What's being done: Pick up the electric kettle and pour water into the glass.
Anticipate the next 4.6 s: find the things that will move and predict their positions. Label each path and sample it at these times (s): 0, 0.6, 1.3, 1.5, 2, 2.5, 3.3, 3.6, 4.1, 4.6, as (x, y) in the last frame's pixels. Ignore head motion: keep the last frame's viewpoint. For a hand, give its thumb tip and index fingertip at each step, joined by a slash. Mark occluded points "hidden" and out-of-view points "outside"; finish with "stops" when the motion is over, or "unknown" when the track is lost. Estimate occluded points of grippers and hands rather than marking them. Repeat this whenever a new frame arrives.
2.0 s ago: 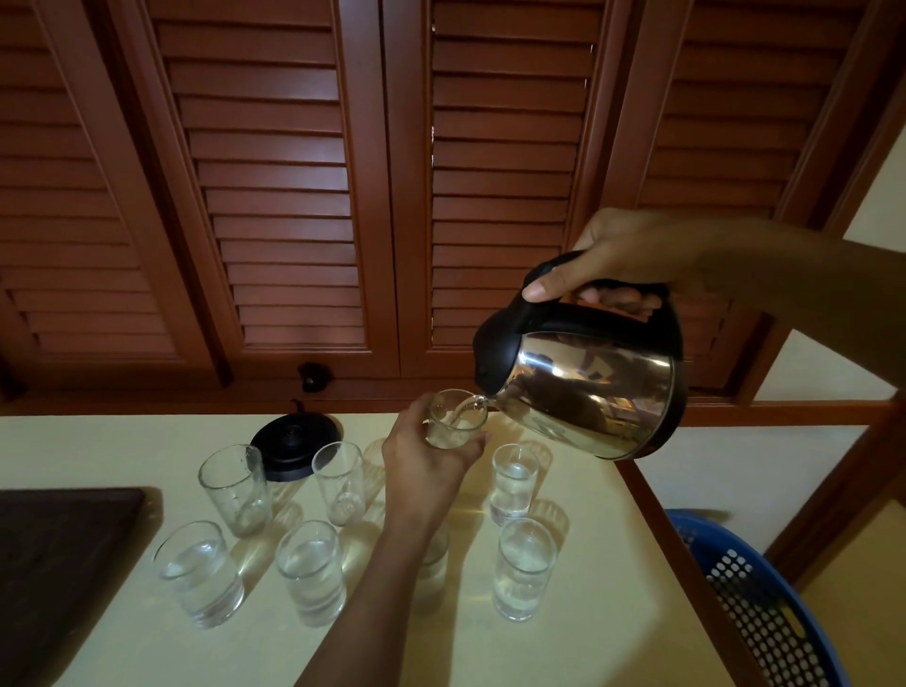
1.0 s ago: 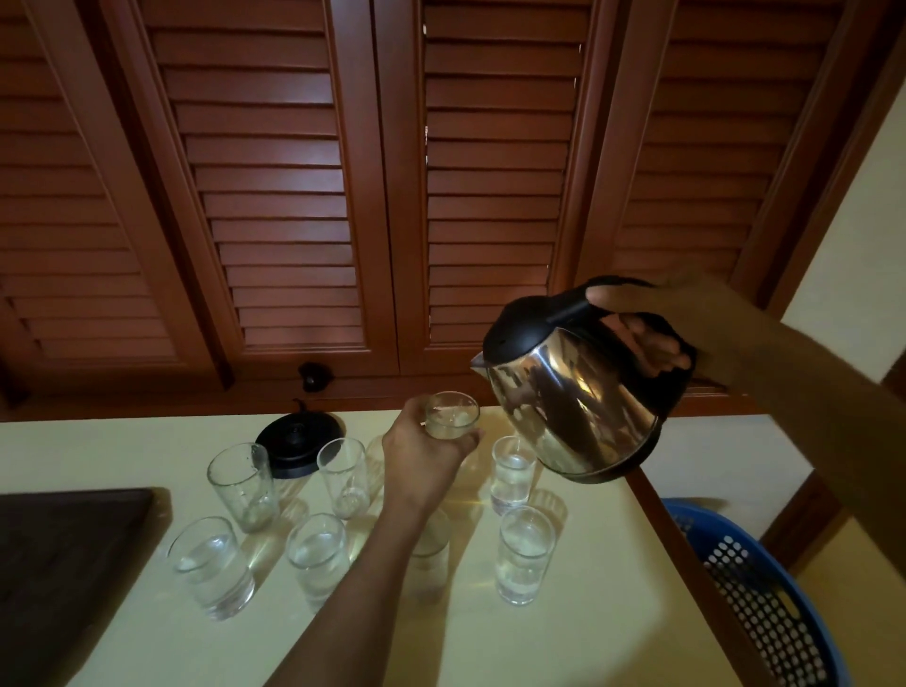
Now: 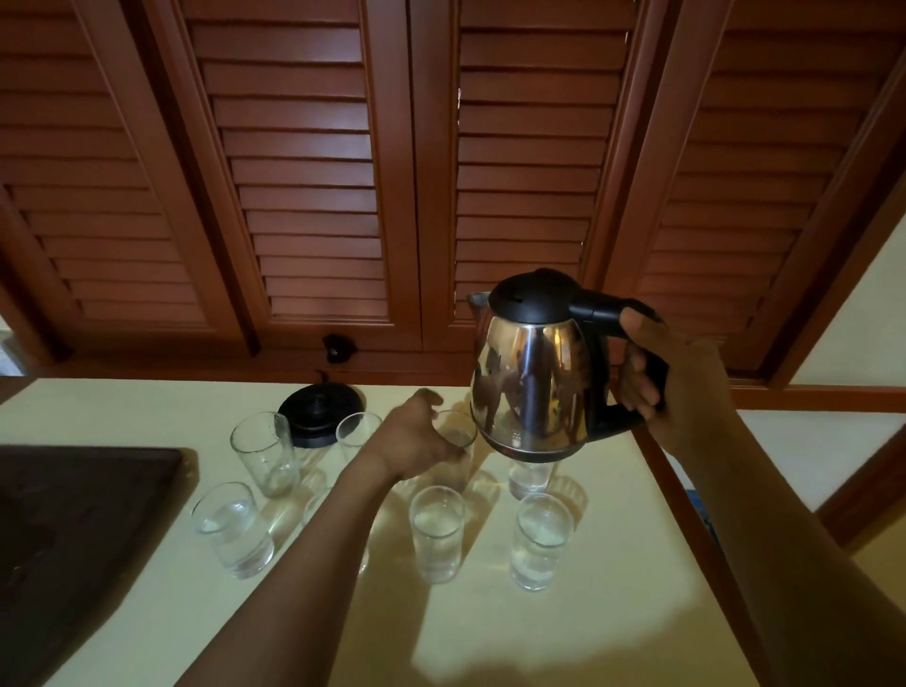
steel electric kettle: (541, 370) (496, 370) (492, 356) (486, 339) (479, 331) (480, 335) (476, 337) stops
small clear drinking glass: (360, 436) (349, 446) (357, 368) (364, 381) (366, 387) (372, 388) (381, 392) stops
left hand: (464, 456)/(438, 401) (370, 480)/(370, 452) (411, 384)/(381, 345) (418, 398)/(392, 359) (421, 405)/(399, 366) stops
right hand: (630, 313)/(634, 361) (580, 311)/(599, 361) (527, 267)/(563, 304) (490, 248)/(543, 275) (444, 252)/(493, 269) (444, 256)/(499, 270) (437, 252)/(505, 268) (433, 254)/(491, 268) (427, 258)/(488, 270) (424, 263)/(484, 275)

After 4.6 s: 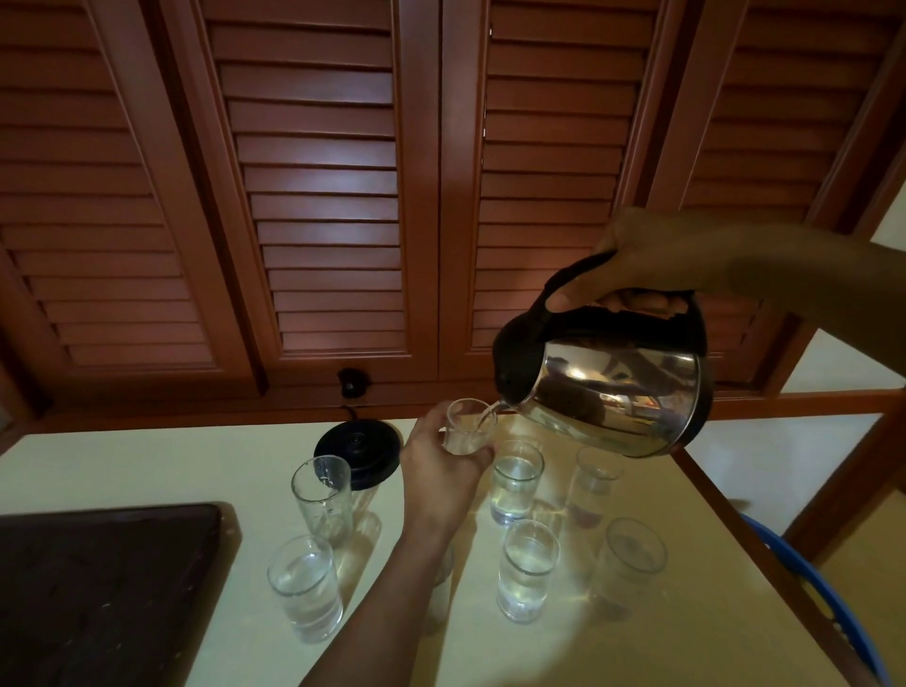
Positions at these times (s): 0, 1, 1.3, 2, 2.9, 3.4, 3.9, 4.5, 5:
steel electric kettle: (604, 374) (609, 382) (594, 381) (511, 395) (459, 418) (432, 428) (432, 386) (413, 383) (412, 377)
small clear drinking glass: (469, 429) (467, 432) (462, 434) (422, 477) (408, 490) stops
wide clear drinking glass: (324, 500) (324, 500) (324, 500) (324, 500) (326, 500) (330, 479) (354, 427) (343, 429) (340, 430)
left hand: (498, 445)/(477, 405) (493, 451)/(469, 410) (491, 449)/(465, 419) (433, 493)/(417, 456) (341, 510)/(331, 454) (339, 504)/(342, 466) (387, 438)/(361, 411) (382, 448)/(347, 420) (378, 450)/(345, 427)
right hand: (549, 300)/(598, 309) (575, 299)/(621, 318) (623, 286)/(656, 326) (585, 326)/(597, 373) (550, 342)/(565, 392) (518, 352)/(545, 405) (430, 289)/(489, 317) (371, 310)/(429, 321) (341, 318)/(418, 316)

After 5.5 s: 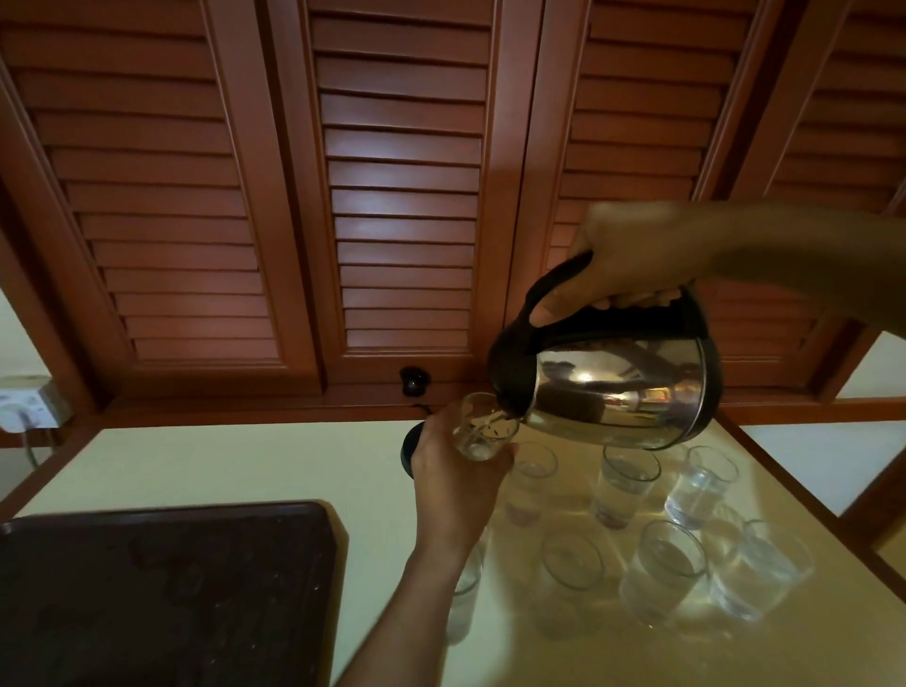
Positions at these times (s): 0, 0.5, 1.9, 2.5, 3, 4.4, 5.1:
steel electric kettle: (606, 367) (609, 367) (604, 359) (617, 377) (601, 371) (459, 390) (454, 395)
wide clear drinking glass: (483, 428) (483, 429) (480, 429) (480, 427) (462, 470) (434, 516) (434, 516)
left hand: (513, 449)/(495, 417) (516, 451)/(486, 402) (516, 450)/(484, 403) (509, 450)/(482, 406) (491, 488)/(469, 442) (439, 440)/(422, 373) (436, 443)/(424, 376)
right hand: (535, 310)/(578, 308) (533, 316)/(575, 310) (519, 306)/(556, 302) (573, 309)/(616, 314) (655, 295)/(679, 331) (508, 369)/(535, 390) (498, 375)/(524, 387)

